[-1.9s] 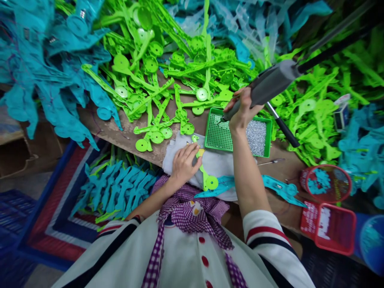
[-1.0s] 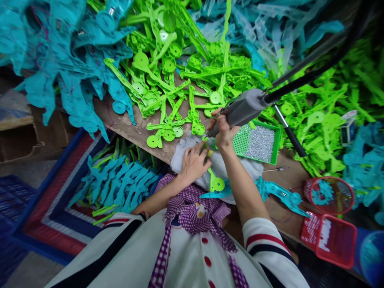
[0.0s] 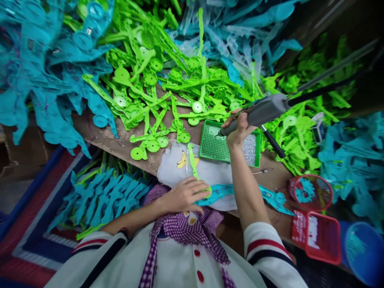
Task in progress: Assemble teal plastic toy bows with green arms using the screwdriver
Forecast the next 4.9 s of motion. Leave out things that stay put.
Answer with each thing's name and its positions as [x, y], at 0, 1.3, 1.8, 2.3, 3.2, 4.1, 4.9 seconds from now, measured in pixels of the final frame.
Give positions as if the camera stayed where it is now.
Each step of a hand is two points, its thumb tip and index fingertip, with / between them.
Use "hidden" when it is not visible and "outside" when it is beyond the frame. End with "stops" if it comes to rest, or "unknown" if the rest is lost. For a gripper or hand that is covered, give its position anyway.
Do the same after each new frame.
grey electric screwdriver: [259, 112] [267, 115] [248, 164] [254, 143] [262, 114] [260, 115] [259, 113]
green plastic bow arm: [195, 169] [195, 171] [196, 169] [195, 162] stops
left hand: [203, 208]/[209, 191] [199, 203]/[210, 194] [200, 203]/[209, 192] [200, 203]/[209, 193] [206, 171]/[204, 172] stops
right hand: [242, 114]/[233, 117] [253, 115]/[240, 114] [220, 180]/[202, 164] unknown

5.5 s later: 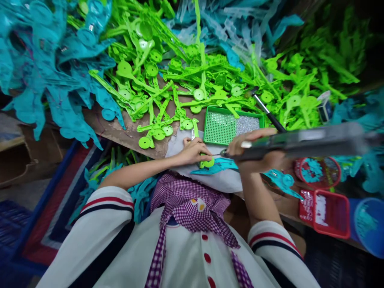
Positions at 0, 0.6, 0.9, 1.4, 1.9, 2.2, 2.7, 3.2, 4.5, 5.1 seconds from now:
grey electric screwdriver: [300, 143] [229, 151] [238, 135] [257, 103] [155, 60] stops
teal toy bow body: [238, 166] [238, 166] [238, 166] [238, 166] [238, 166] [238, 166] [256, 165] [250, 167] [250, 170] [246, 167]
green plastic bow arm: [200, 146] [199, 142] [198, 143] [196, 144] [189, 138] [189, 131] [190, 132] [197, 132] stops
right hand: [281, 144]/[251, 133] [203, 162]/[202, 155] unknown

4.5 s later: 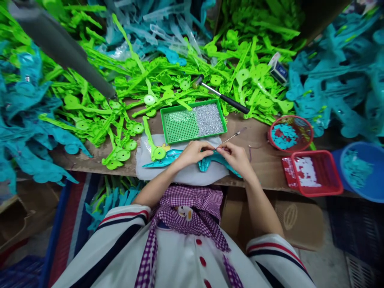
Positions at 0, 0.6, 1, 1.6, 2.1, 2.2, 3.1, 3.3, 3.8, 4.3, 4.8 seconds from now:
teal toy bow body: [205, 160] [206, 158] [206, 158] [206, 158] [206, 158] [206, 158] [207, 157] [208, 157] [206, 152] stops
green plastic bow arm: hidden hidden hidden hidden hidden hidden hidden hidden hidden [265, 86] [258, 122]
thin purple string: [250, 150] [252, 154] [252, 153] [253, 153] [252, 154] [252, 153] hidden hidden [244, 156] [231, 158] [226, 159]
left hand: [213, 152]/[216, 150] [209, 158]/[210, 148] [209, 158]/[211, 150] [209, 158]/[211, 151] [208, 158]/[210, 153] [209, 158]/[211, 151] [202, 155]/[208, 156] [200, 156]/[208, 155] [254, 158]/[252, 164] [245, 163]/[242, 162] [241, 157]/[238, 157]
right hand: [216, 150]/[217, 152] [214, 151]/[213, 151] [215, 151]/[213, 154] [214, 152]/[213, 152] [213, 152]/[210, 156] [213, 151]/[212, 154] [269, 177]/[269, 182] [263, 190]/[262, 195] [259, 150]/[255, 153] [261, 106]/[263, 99] [262, 130]/[258, 131]

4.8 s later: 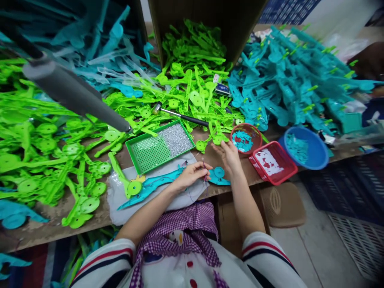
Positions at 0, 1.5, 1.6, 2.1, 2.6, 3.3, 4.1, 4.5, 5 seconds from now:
teal toy bow body: [178, 174] [178, 174] [178, 174] [178, 174] [178, 174] [180, 178] [193, 190] stops
green plastic bow arm: [217, 133] [222, 155] [222, 155] [222, 154] [224, 156] [224, 158] [222, 165] stops
thin purple string: [203, 172] [208, 167] [209, 170] [210, 170] [210, 169] [216, 163] hidden hidden [228, 162]
left hand: [211, 170]/[211, 169] [208, 168]/[210, 169] [210, 170]/[213, 171] [216, 163]/[220, 163] [216, 161]/[216, 157] [212, 163]/[213, 169] [207, 165]/[211, 163] [209, 150]/[212, 148] [229, 164]/[231, 161]
right hand: [222, 140]/[221, 140] [219, 176]/[220, 171] [220, 175]/[219, 170] [223, 175]/[222, 169] [212, 174]/[210, 175] [223, 150]/[222, 150] [219, 166]/[218, 169] [218, 166]/[217, 168] [230, 164]/[228, 166]

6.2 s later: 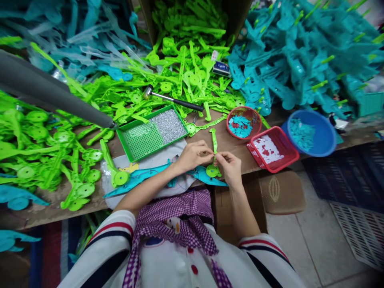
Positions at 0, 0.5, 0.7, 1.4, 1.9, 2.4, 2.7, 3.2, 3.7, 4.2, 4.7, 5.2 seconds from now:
thin purple string: [215, 157] [214, 156] [217, 151] [216, 146] [212, 149] [211, 149] [211, 148] [211, 146] [209, 142] [213, 144] [210, 149] [210, 152]
left hand: [213, 156]/[214, 156] [213, 155]/[212, 156] [215, 156]/[215, 154] [215, 175]/[215, 168] [209, 179]/[210, 173] [209, 153]/[208, 140] [209, 153]/[209, 140] [208, 154]/[210, 142] [209, 153]/[209, 146] [210, 151]/[211, 151] [205, 162]/[208, 157] [206, 155]/[210, 159]
right hand: [215, 155]/[216, 157] [215, 156]/[215, 157] [218, 152]/[219, 152] [214, 141]/[215, 143] [212, 145]/[213, 146] [212, 147]/[212, 148] [211, 146]/[212, 147] [209, 145]/[213, 148] [207, 150]/[211, 145] stops

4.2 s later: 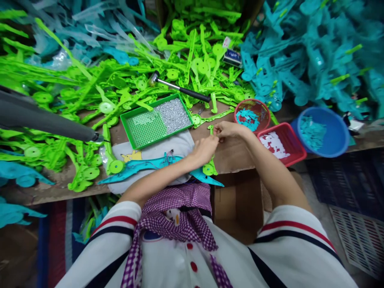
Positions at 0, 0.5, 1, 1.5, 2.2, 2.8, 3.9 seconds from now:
thin purple string: [217, 136] [214, 142] stops
left hand: [213, 144]/[214, 143] [208, 154]/[211, 149] [209, 147]/[212, 152] [209, 154]/[210, 155] [213, 155]/[209, 156] stops

